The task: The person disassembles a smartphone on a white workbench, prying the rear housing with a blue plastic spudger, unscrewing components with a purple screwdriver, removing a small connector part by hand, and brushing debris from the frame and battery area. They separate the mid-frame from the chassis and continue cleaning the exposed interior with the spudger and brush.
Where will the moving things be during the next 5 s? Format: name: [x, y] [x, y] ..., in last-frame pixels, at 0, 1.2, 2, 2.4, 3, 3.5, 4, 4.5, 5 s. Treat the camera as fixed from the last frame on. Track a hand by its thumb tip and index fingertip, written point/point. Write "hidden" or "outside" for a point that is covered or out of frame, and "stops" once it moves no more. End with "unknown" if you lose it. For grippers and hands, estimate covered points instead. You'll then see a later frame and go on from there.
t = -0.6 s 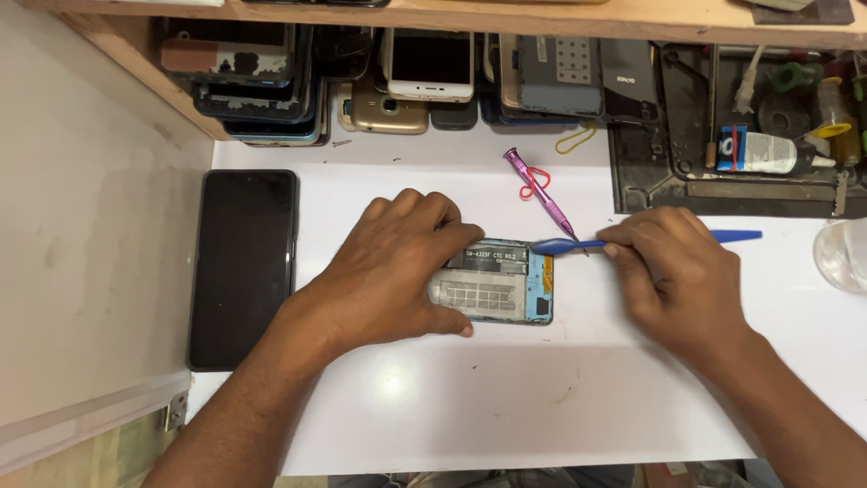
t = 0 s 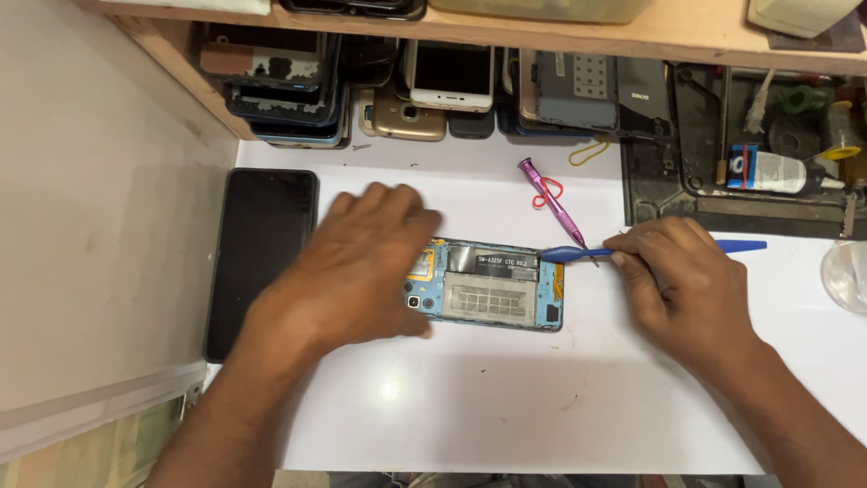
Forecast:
blue plastic toothbrush: [653, 249] [587, 234] [543, 233] [543, 246] [547, 239] [550, 234] [545, 252] [544, 268] [552, 300]
opened blue smartphone with exposed interior: [481, 283] [516, 288] stops
left hand: [417, 333]/[437, 227] [435, 334]/[442, 251] [430, 335]/[434, 247] [428, 335]/[440, 244] [408, 285]/[435, 243] [423, 292]/[423, 232] [416, 264]/[426, 232] [440, 251]/[419, 227] [443, 251]/[418, 227]
right hand: [622, 254]/[615, 248] [556, 242]/[550, 234] [510, 244]/[502, 233] [514, 259]/[503, 247] [515, 250]/[504, 237] [514, 242]/[507, 230] [514, 261]/[503, 250] [511, 282]/[499, 267] [521, 319]/[504, 302]

